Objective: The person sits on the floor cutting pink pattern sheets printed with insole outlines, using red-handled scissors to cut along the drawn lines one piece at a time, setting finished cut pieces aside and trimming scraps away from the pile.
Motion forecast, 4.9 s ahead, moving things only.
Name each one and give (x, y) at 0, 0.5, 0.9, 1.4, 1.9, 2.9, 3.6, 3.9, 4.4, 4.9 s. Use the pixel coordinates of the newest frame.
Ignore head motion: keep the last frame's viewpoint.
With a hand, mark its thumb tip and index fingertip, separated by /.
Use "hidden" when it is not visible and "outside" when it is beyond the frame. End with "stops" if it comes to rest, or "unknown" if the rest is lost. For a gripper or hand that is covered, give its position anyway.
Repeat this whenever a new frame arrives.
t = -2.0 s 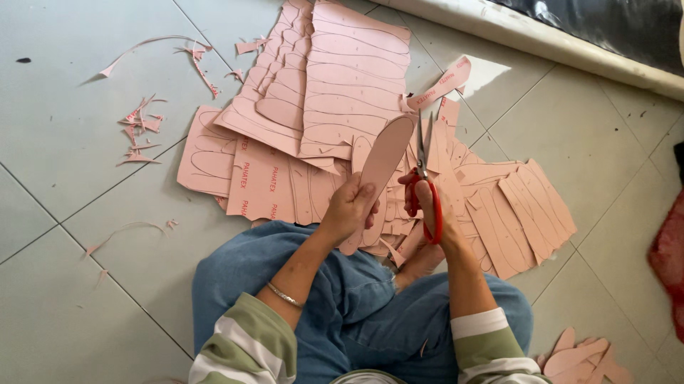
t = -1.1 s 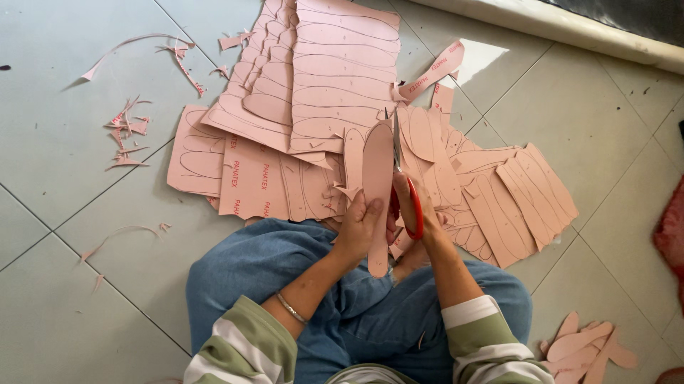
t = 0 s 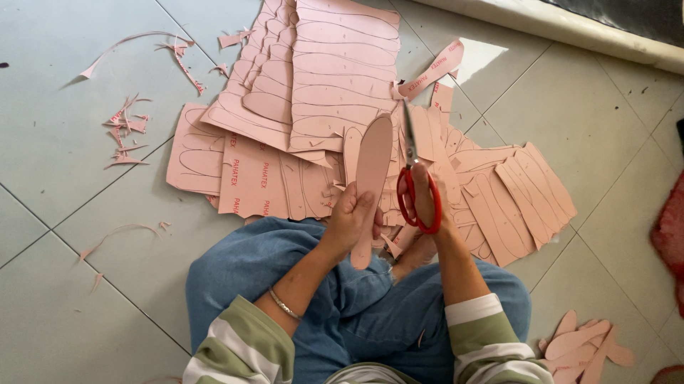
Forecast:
red-handled scissors: (413, 167) (444, 159) (418, 169) (377, 187) (370, 195) (369, 198) (376, 193) (384, 193) (392, 197) (388, 203)
pink cut-out insole: (371, 188) (367, 196) (324, 187) (286, 176) (294, 187) (308, 218) (292, 204) (281, 188) (273, 165) (275, 152)
left hand: (371, 191)/(379, 193) (312, 163)/(372, 183) (380, 199)/(383, 166) (339, 157)/(334, 139) (344, 161)/(341, 144) (340, 172)/(338, 158) (339, 166)/(350, 167) (338, 161)/(344, 163) (340, 161)/(345, 166) (347, 169)/(347, 179)
right hand: (422, 161)/(406, 191) (426, 163)/(419, 170) (396, 176)/(389, 178) (377, 197)/(358, 197) (376, 204)/(354, 206) (381, 207)/(361, 210) (385, 191)/(377, 214) (398, 192)/(388, 216) (407, 200)/(400, 222) (401, 207)/(395, 229)

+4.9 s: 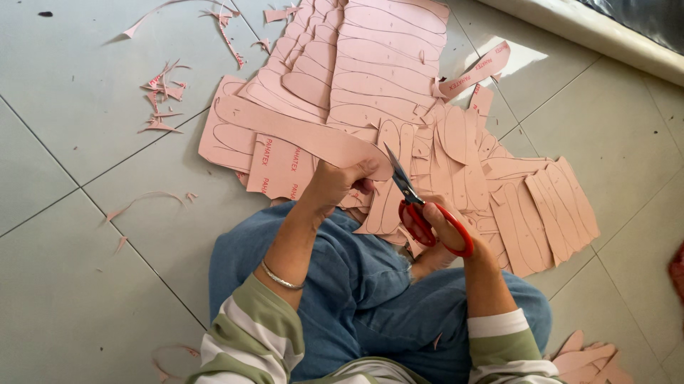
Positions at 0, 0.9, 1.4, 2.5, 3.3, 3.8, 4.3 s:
red-handled scissors: (413, 199) (407, 201) (409, 202) (544, 167) (430, 169) (410, 177) (432, 169)
pink cut-out insole: (306, 134) (316, 131) (316, 130) (442, 176) (344, 120) (309, 142) (340, 147)
left hand: (375, 160)/(373, 170) (379, 172)/(374, 174) (376, 173)/(372, 174) (393, 202)/(401, 196) (385, 172)/(381, 163) (378, 157)/(375, 143) (329, 123)/(339, 118)
right hand: (428, 206)/(414, 227) (421, 207)/(405, 217) (420, 200)/(413, 228) (515, 155)/(515, 158) (402, 185)/(404, 177) (393, 185)/(386, 188) (407, 179)/(403, 183)

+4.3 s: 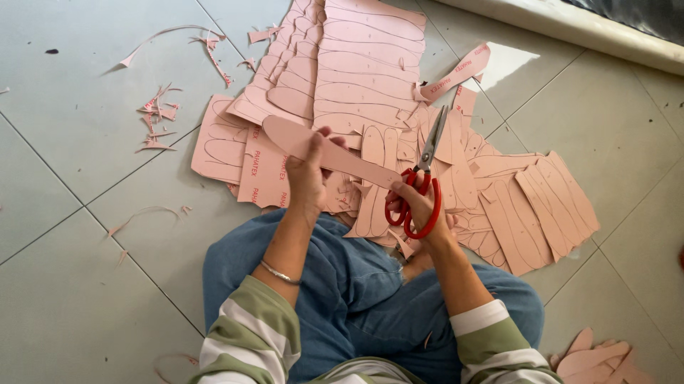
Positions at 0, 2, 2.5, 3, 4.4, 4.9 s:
red-handled scissors: (422, 172) (452, 182) (427, 192) (425, 191) (426, 154) (400, 175)
pink cut-out insole: (331, 156) hidden outside hidden hidden hidden
pink sheet with two insole outlines: (375, 183) (375, 183) (375, 183) (375, 183) (391, 122) (332, 100)
right hand: (398, 183)/(395, 187) (435, 169)/(449, 164) (417, 182)/(430, 179) (414, 189)/(427, 184) (395, 162)/(399, 169) (381, 183)/(381, 183)

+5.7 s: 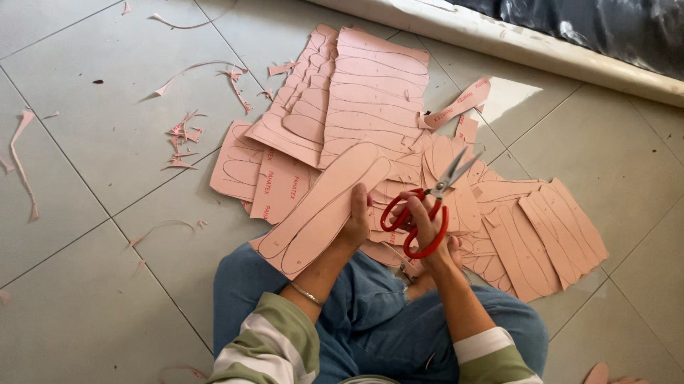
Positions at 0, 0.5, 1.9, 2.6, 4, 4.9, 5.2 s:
red-handled scissors: (433, 196) (398, 205) (452, 291) (433, 285) (432, 301) (490, 263) (452, 270)
pink sheet with two insole outlines: (323, 210) (322, 209) (388, 296) (403, 323) (400, 332) (390, 319) (382, 300)
left hand: (360, 180)/(371, 199) (353, 175)/(367, 192) (376, 286)/(380, 280) (391, 316)/(392, 307) (389, 325)/(388, 322) (376, 310)/(369, 300) (364, 283)/(373, 256)
right hand: (415, 199)/(401, 197) (402, 205)/(374, 216) (445, 308)/(422, 286) (443, 299)/(402, 283) (449, 312)/(398, 306) (466, 283)/(457, 274) (433, 290)/(435, 286)

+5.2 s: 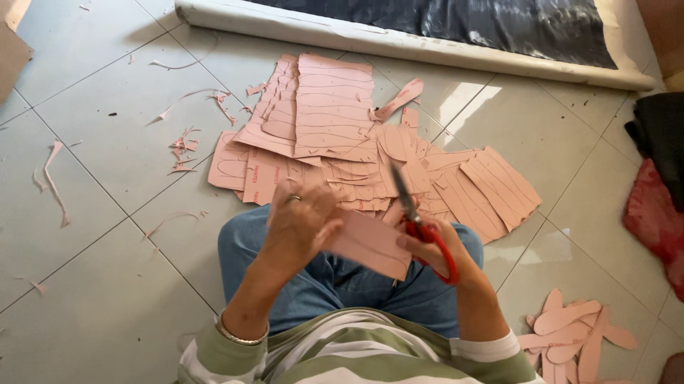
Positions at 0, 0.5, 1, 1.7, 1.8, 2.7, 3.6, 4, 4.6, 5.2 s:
red-handled scissors: (414, 219) (444, 216) (409, 269) (414, 279) (413, 275) (422, 288) (431, 290) (436, 291) (436, 286) (444, 291)
pink sheet with two insole outlines: (355, 237) (371, 158) (356, 137) (378, 146) (378, 141) (355, 173) (354, 188) (358, 195) (366, 201) (369, 207)
left hand: (339, 224)/(341, 199) (377, 224)/(374, 212) (381, 216)/(369, 201) (395, 238)/(382, 211) (395, 238)/(384, 211) (384, 236)/(378, 252) (384, 239)/(378, 261) (388, 242)/(389, 268) (385, 237)/(382, 263) (393, 242)/(394, 266)
right hand: (400, 236)/(403, 235) (416, 223)/(411, 222) (408, 295)/(389, 262) (420, 298)/(400, 293) (420, 294)/(402, 295) (434, 314)/(412, 307) (430, 317)/(425, 313) (430, 312)/(430, 315) (427, 303)/(421, 304) (424, 301)/(421, 301)

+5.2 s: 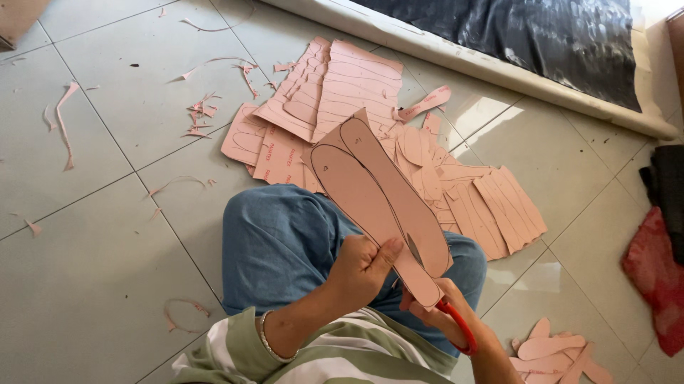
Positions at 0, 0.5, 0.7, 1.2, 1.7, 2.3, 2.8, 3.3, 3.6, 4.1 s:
red-handled scissors: (436, 299) (444, 302) (443, 303) (440, 312) (440, 320) (429, 307) (404, 304) (422, 302) (427, 297) (408, 302)
pink sheet with two insole outlines: (381, 203) (376, 209) (378, 212) (382, 216) (384, 220) (377, 222) (366, 221) (266, 167) (303, 166) (374, 210)
left hand: (399, 241)/(395, 265) (382, 228)/(376, 262) (386, 230)/(374, 263) (391, 234)/(378, 265) (391, 239)/(378, 273) (377, 221)/(377, 243) (365, 219)/(368, 237) (283, 179)/(292, 189) (318, 185)/(322, 197) (370, 205)/(370, 215)
right hand: (415, 306)/(411, 304) (419, 306)/(418, 307) (414, 304)/(409, 299) (408, 295)/(403, 301) (404, 296)/(404, 295) (400, 305)/(388, 298) (390, 310)/(376, 300) (402, 328)/(390, 298) (423, 311)/(400, 301) (421, 307)/(383, 313)

